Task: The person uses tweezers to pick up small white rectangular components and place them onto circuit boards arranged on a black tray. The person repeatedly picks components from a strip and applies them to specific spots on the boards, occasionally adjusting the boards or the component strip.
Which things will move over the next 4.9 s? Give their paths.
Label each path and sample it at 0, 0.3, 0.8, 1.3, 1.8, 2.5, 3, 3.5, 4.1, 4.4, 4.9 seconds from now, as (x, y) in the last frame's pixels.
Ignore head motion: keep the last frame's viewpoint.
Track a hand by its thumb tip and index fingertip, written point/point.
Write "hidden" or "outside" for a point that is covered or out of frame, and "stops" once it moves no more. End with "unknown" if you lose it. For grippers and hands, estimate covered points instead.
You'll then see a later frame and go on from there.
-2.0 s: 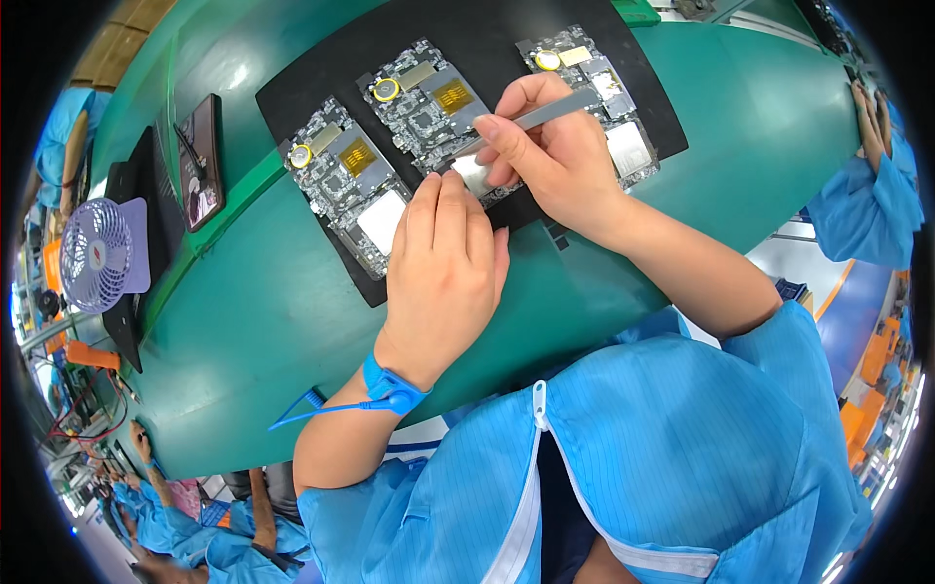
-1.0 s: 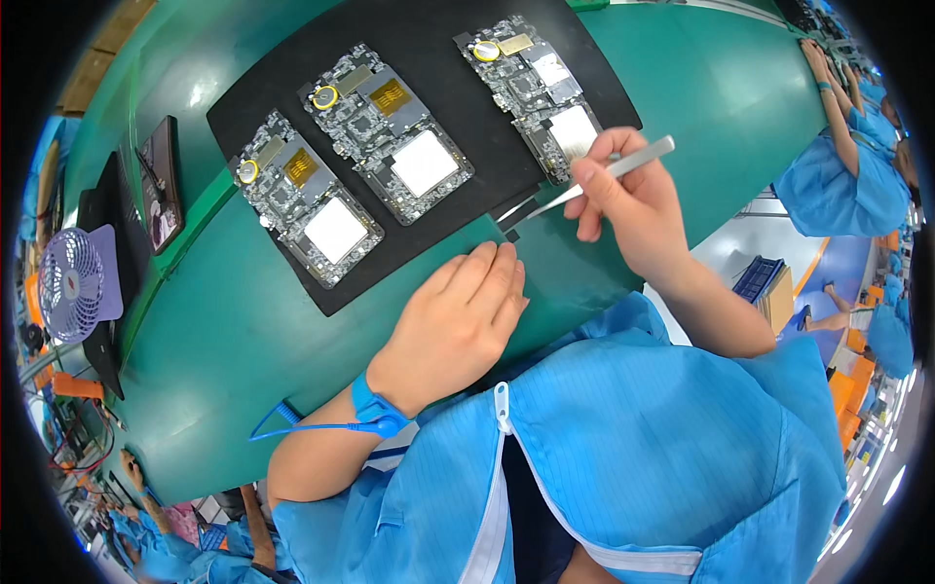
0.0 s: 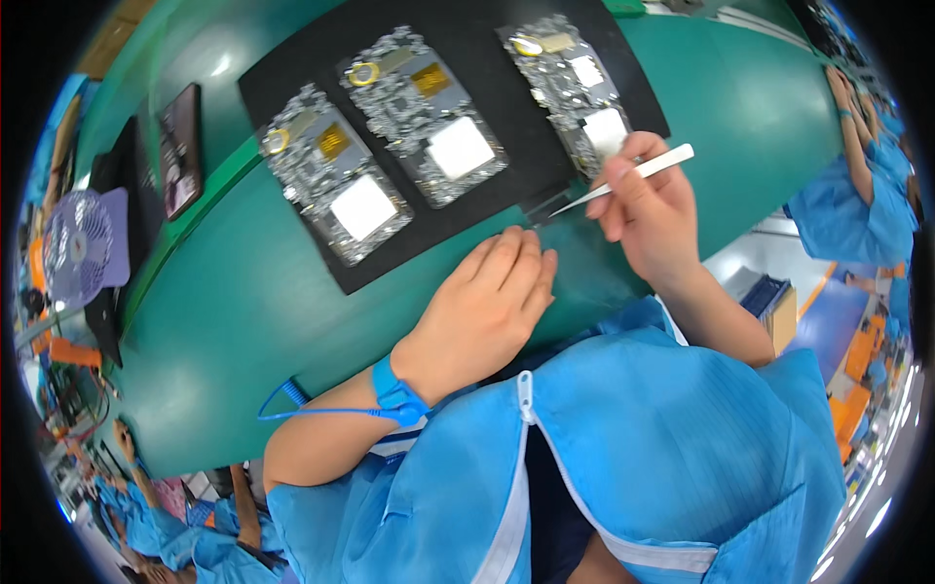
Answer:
metal tweezers: (625, 178) (611, 119) (589, 118) (593, 122) (593, 121) (578, 109) (424, 120) (419, 139) (416, 138) (420, 136) (410, 160)
black smartphone: (181, 150) (181, 150) (198, 128) (171, 153) stops
small black square sticker: (542, 220) (522, 145) (495, 151) (500, 155) (504, 153) (486, 144) (351, 186) (360, 197) (363, 195) (362, 199) (360, 205)
left hand: (531, 298)/(546, 259) (227, 145)/(167, 158) (224, 146)/(185, 143) (149, 207)/(152, 189) (177, 230)/(167, 188) (265, 262)/(266, 222) (380, 265)/(372, 228) (388, 267)/(381, 229) (386, 269)/(379, 230) (385, 264)/(379, 229) (389, 276)/(381, 233)
right hand: (611, 158)/(613, 154) (613, 91)/(606, 92) (580, 94)/(575, 99) (582, 96)/(578, 97) (586, 96)/(583, 99) (565, 81)/(565, 78) (391, 115)/(416, 100) (386, 133)/(412, 110) (383, 133)/(410, 110) (382, 136)/(411, 113) (380, 165)/(405, 133)

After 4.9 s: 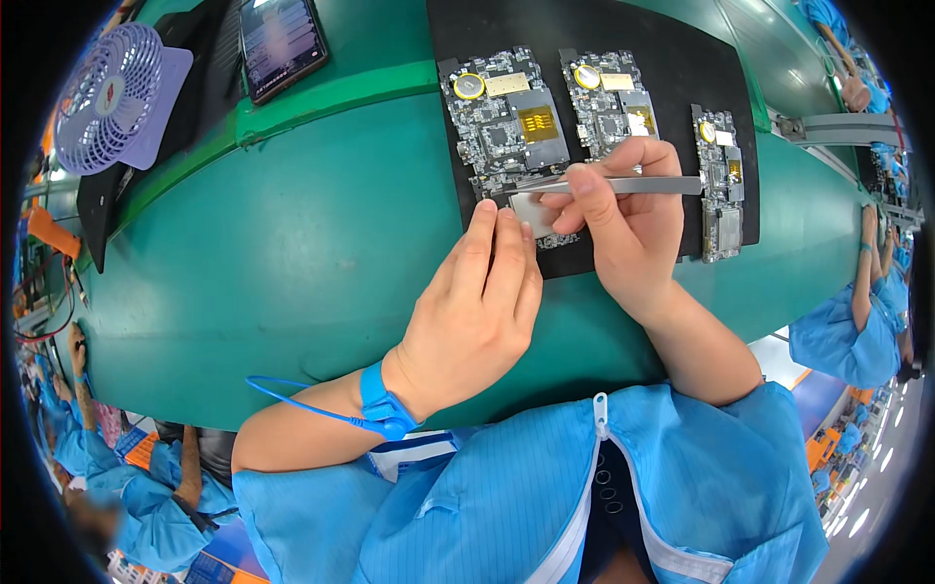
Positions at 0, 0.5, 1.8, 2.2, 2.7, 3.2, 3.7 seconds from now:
metal tweezers: (606, 185) (607, 195) (767, 189) (806, 267) (755, 295) (651, 340) (665, 309)
black tray with three circuit boards: (602, 127) (602, 127) (649, 149) (756, 253) (813, 236) (856, 281) (856, 281)
clear sheet of black stickers: (703, 310) (703, 310) (703, 310) (703, 310) (657, 256) (589, 311) (635, 255)
left hand: (503, 283)/(520, 236) (506, 277)/(521, 235) (446, 146)/(450, 140) (731, 269)/(718, 257) (609, 386)/(652, 360) (579, 324)/(542, 255) (628, 217)/(640, 154)
right hand: (579, 176)/(605, 156) (559, 188)/(590, 168) (761, 188)/(747, 185) (794, 268)/(790, 260) (846, 238)/(848, 226) (653, 318)/(657, 287) (656, 308)/(665, 269)

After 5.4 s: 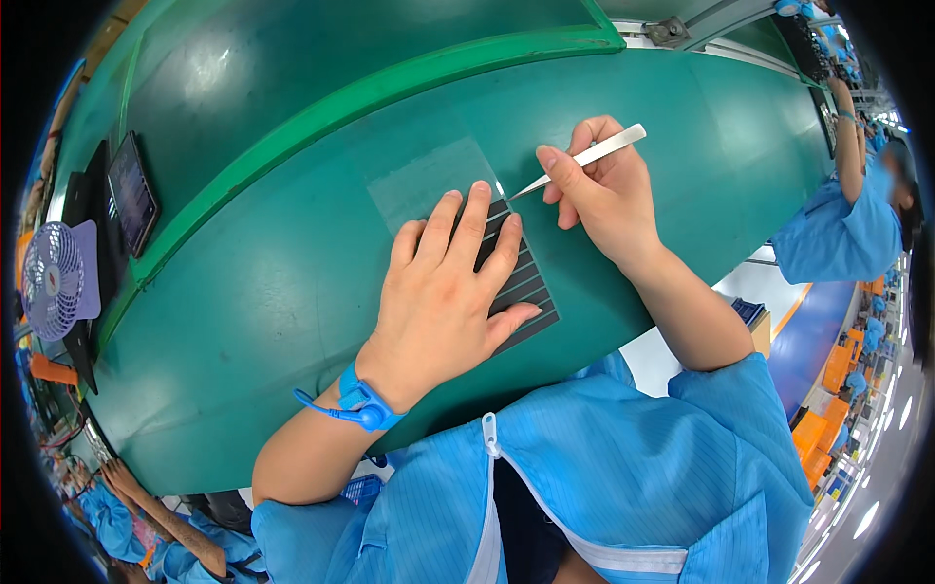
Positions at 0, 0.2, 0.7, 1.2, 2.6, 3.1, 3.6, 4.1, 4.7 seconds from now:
metal tweezers: (580, 161) (581, 158) (581, 159) (604, 124) (626, 48) (568, 52) (533, 46) stops
black tray with three circuit boards and a yellow scrap: hidden hidden hidden hidden (350, 9) (365, 118) (375, 124) stops
small black square sticker: (500, 206) (500, 206) (503, 207) (532, 146) hidden (477, 78) (456, 86) (454, 94) (454, 95)
right hand: (545, 151)/(571, 149) (550, 146)/(576, 150) (546, 151)/(569, 152) (596, 102)/(610, 112) (641, 37)/(641, 49) (549, 27)/(567, 43) (509, 25)/(529, 37) (506, 34)/(528, 42) (505, 36)/(529, 44)

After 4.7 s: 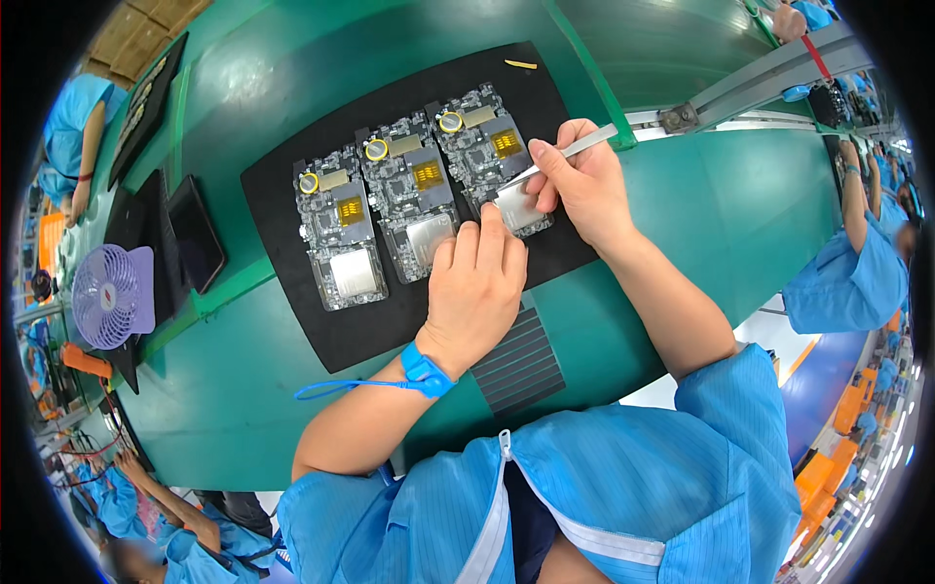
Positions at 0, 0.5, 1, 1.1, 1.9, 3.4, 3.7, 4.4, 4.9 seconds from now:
metal tweezers: (557, 156) (569, 156) (561, 172) (558, 188) (556, 177) (590, 272) (597, 268) (504, 202) (501, 208)
small black square sticker: hidden hidden hidden hidden hidden (529, 297) (528, 290) (424, 233) (422, 235)
left hand: (512, 259)/(502, 230) (511, 258)/(502, 232) (514, 259)/(505, 231) (513, 259)/(504, 231) (519, 254)/(512, 226) (523, 376)/(528, 325) (523, 377)/(528, 329) (475, 304)/(458, 257) (476, 303)/(458, 257)
right hand: (537, 141)/(557, 146) (543, 141)/(565, 144) (525, 166)/(551, 165) (515, 182)/(543, 187) (540, 163)/(563, 167) (564, 265)/(582, 265) (584, 253)/(602, 255) (477, 188)/(504, 186) (481, 196)/(506, 191)

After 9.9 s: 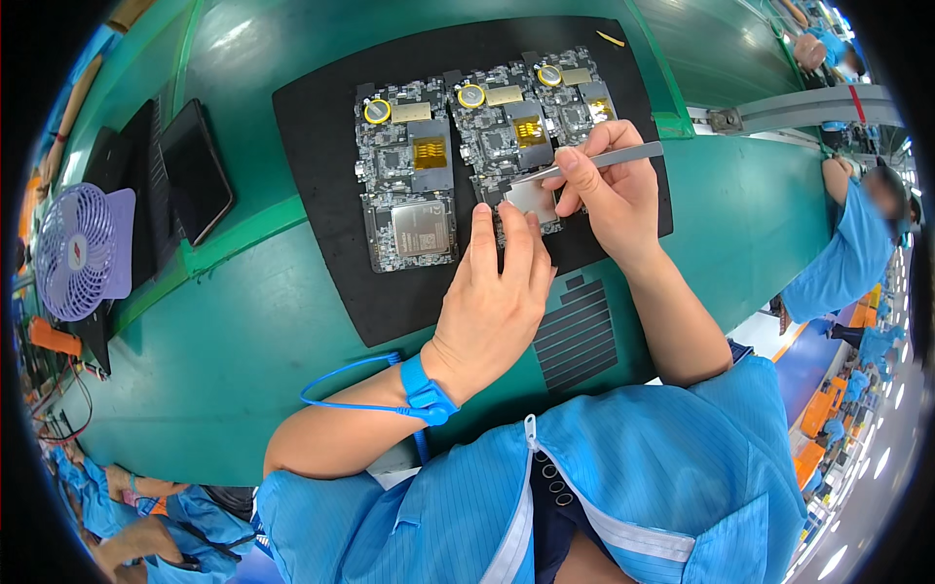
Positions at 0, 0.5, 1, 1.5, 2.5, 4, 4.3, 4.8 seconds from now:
metal tweezers: (587, 164) (591, 173) (589, 161) (589, 163) (586, 212) (641, 253) (640, 262) (560, 178)
small black square sticker: hidden hidden hidden hidden hidden (573, 275) (572, 277) (458, 212)
left hand: (538, 272)/(529, 223) (540, 272)/(528, 225) (539, 272)/(528, 224) (533, 269)/(529, 220) (531, 275)/(523, 222) (558, 351)/(572, 296) (559, 351)/(573, 297) (473, 302)/(430, 252)
right hand: (564, 150)/(585, 150) (578, 151)/(596, 152) (570, 142)/(590, 143) (565, 147)/(588, 148) (539, 199)/(569, 194) (622, 243)/(634, 246) (633, 245)/(644, 246) (549, 153)/(560, 154)

